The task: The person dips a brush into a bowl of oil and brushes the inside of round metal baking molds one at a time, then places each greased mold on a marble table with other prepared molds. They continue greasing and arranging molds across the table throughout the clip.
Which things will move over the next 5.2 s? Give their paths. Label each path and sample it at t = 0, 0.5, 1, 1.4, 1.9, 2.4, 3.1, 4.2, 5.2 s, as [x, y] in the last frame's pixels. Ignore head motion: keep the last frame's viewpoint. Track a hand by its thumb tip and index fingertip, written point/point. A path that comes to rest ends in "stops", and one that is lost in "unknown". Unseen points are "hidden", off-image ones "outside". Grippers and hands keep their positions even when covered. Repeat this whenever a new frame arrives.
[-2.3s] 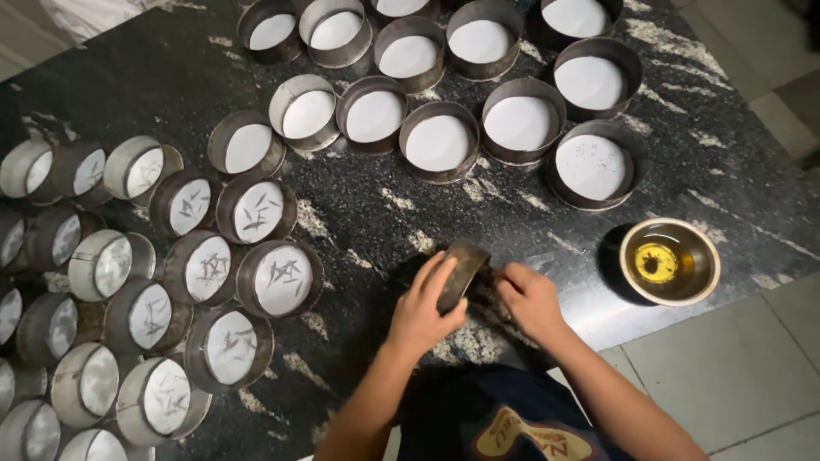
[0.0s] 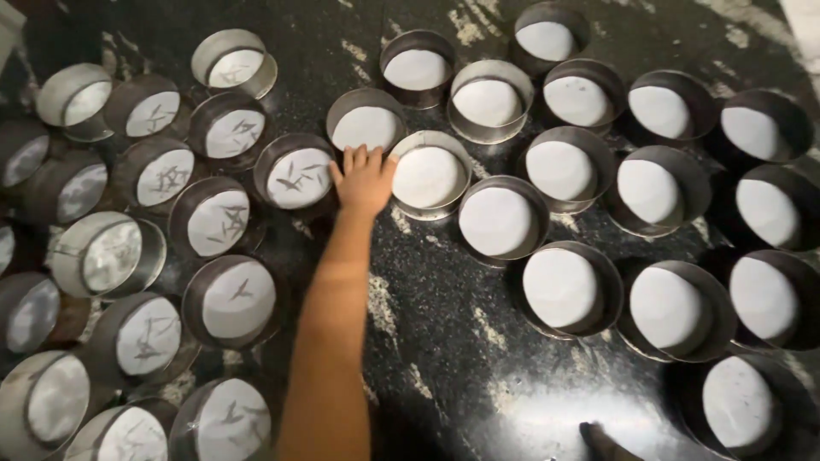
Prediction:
light silver round mold: [429, 174] [463, 224] [464, 358] [470, 401] outside outside outside outside outside
grey round metal mold: [366, 124] [389, 180] [397, 322] [402, 338] stops
left hand: [391, 165]/[375, 141] [427, 238]/[408, 205] [427, 378]/[409, 360] [430, 413]/[414, 415] outside/[551, 448] outside outside outside outside

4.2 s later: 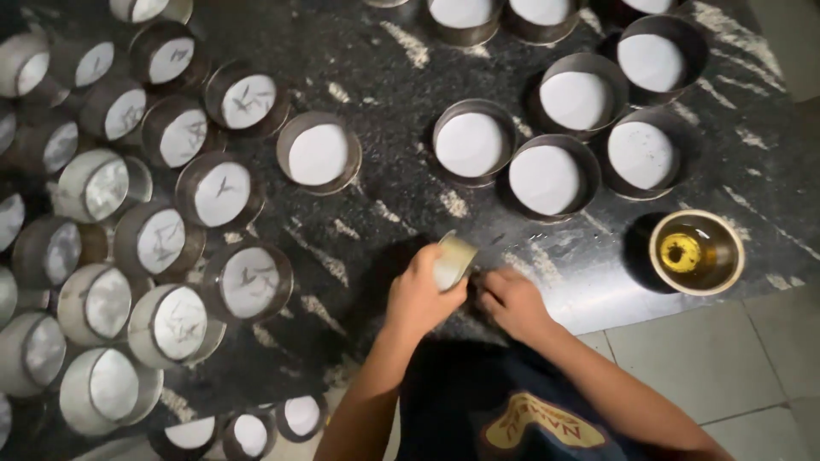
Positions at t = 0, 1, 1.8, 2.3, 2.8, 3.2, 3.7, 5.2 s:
wooden pastry brush: [475, 283] [476, 281] [505, 279] [643, 264] [654, 242] [708, 239] [695, 249] [477, 252]
light silver round mold: [451, 261] [361, 308] [226, 282] [210, 276] stops
grey round metal mold: [319, 152] [319, 152] [319, 152] [330, 114] [398, 151] [462, 213] [513, 210] [466, 240]
left hand: [461, 284]/[436, 253] [332, 303]/[319, 282] [220, 243]/[195, 226] [307, 147]/[309, 158] [362, 176]/[363, 190] [428, 205]/[409, 205] [492, 205]/[471, 176] [469, 244]/[444, 214]
right hand: [487, 294]/[484, 286] [516, 294]/[505, 289] [544, 296]/[534, 294] [664, 293]/[656, 288] [702, 279]/[698, 271] [727, 270]/[727, 263] [715, 274]/[717, 267] [487, 266]/[482, 261]

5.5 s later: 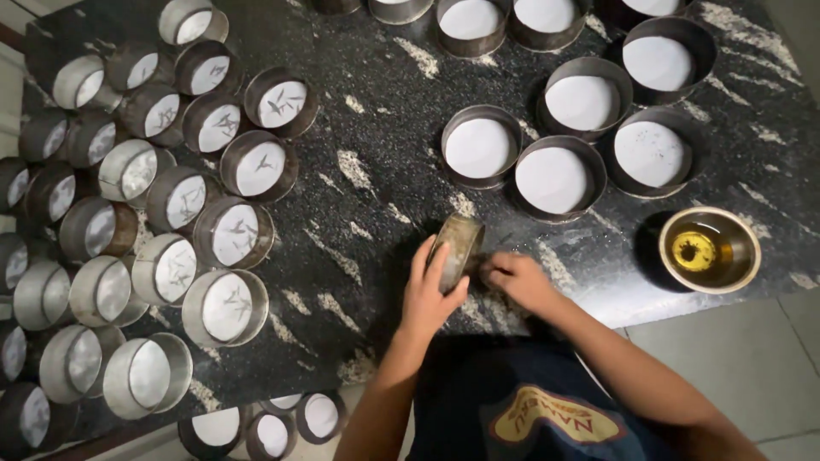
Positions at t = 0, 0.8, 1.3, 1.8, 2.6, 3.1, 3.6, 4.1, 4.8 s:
wooden pastry brush: [477, 264] [459, 282] [466, 297] [472, 278] [729, 261] [724, 257] [701, 273] [579, 250] [559, 259]
grey round metal mold: [457, 254] [428, 273] [437, 271] [439, 274] [338, 275] stops
dark round metal mold: [560, 178] [560, 178] [560, 178] [560, 178] [560, 178] [544, 210] [583, 220] [600, 220] [565, 230]
left hand: [468, 282]/[448, 247] [441, 290]/[414, 265] [446, 307]/[422, 279] [444, 307]/[432, 283] [488, 219]/[480, 214] [506, 219]/[501, 237] [579, 219]/[571, 181] [585, 237]/[587, 199] [547, 261]/[544, 217]
right hand: [493, 280]/[486, 275] [479, 292]/[471, 294] [486, 285]/[481, 285] [482, 288]/[478, 290] [760, 294]/[759, 285] [730, 291]/[732, 283] [728, 297]/[727, 289] [585, 267]/[574, 265] [567, 269]/[561, 268]

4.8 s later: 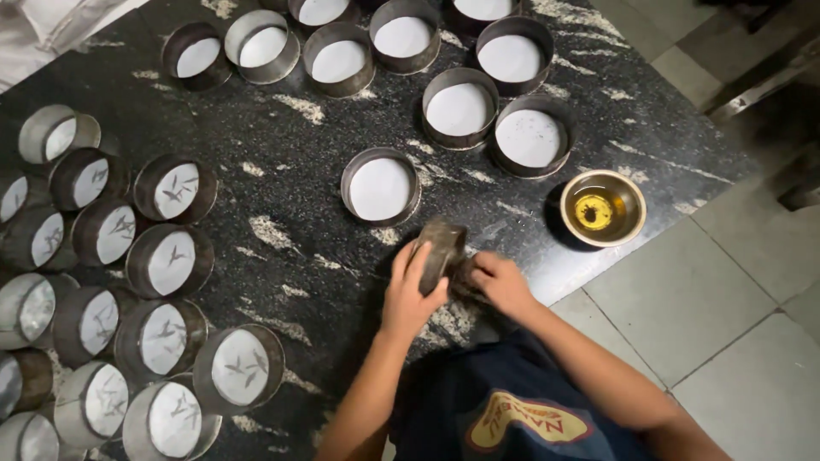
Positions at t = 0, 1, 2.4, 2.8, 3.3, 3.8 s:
wooden pastry brush: [466, 271] [440, 313] [479, 291] [604, 219] [584, 225] [593, 213]
grey round metal mold: [240, 368] [240, 368] [223, 313] [232, 266] stops
dark round metal mold: [441, 256] [411, 291] [282, 367] [262, 334] stops
dark round metal mold: [381, 186] [381, 186] [381, 186] [381, 186] [389, 217] [448, 227]
left hand: [446, 283]/[428, 245] [423, 295]/[394, 269] [262, 339]/[246, 329] [306, 243]/[291, 242] [367, 241]/[369, 255] [443, 220]/[420, 196]
right hand: [475, 278]/[471, 279] [451, 309]/[450, 302] [515, 294]/[506, 291] [619, 248]/[620, 242] [603, 238]/[604, 229] [604, 235]/[607, 227]

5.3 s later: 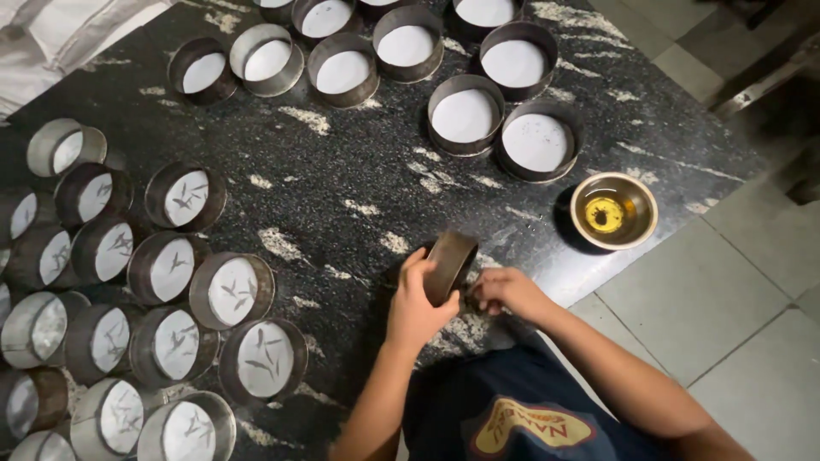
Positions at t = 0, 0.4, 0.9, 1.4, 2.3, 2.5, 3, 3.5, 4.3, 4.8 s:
wooden pastry brush: [470, 292] [464, 280] [453, 317] [456, 284] [593, 245] [589, 245] [592, 244] [565, 236] [501, 260] [487, 282]
dark round metal mold: [450, 268] [446, 270] [446, 280] [431, 275] [336, 288] stops
dark round metal mold: [538, 140] [538, 140] [538, 140] [538, 140] [538, 140] [536, 157] [489, 213] [505, 224] [492, 248] [481, 253]
left hand: [456, 291]/[434, 248] [450, 282]/[434, 245] [448, 285]/[430, 253] [436, 295]/[406, 271] [488, 198]/[482, 202] [507, 186]/[492, 207] [444, 232]/[440, 250] [476, 225]/[460, 195] [490, 261]/[465, 237] [478, 273]/[453, 241]
right hand: [487, 279]/[483, 278] [474, 296]/[466, 299] [471, 300]/[469, 299] [469, 284]/[466, 280] [623, 267]/[621, 257] [610, 272]/[609, 262] [609, 271]/[606, 259] [595, 253]/[592, 244] [508, 275]/[503, 271] [499, 287]/[494, 289]

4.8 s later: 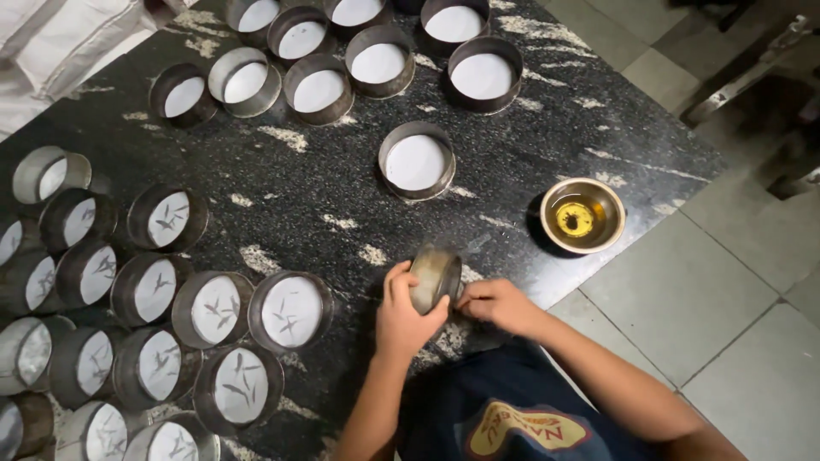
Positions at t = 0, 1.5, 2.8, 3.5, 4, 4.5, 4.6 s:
wooden pastry brush: [457, 302] [440, 327] [570, 237] [587, 231] [477, 258] [474, 255] [460, 281]
dark round metal mold: [436, 279] [417, 309] [307, 337] stops
grey round metal mold: [416, 160] [416, 160] [422, 163] [426, 231] [478, 222] [450, 245] [453, 243]
left hand: [443, 295]/[417, 265] [423, 300]/[399, 276] [391, 199]/[395, 211] [396, 240]/[390, 252] [482, 229]/[469, 199] [455, 260]/[431, 230] [452, 253]/[430, 224]
right hand: [469, 307]/[464, 309] [453, 314]/[454, 314] [591, 257]/[591, 248] [597, 256]/[597, 248] [489, 262]/[487, 256] [480, 265]/[477, 259] [477, 273]/[475, 269]

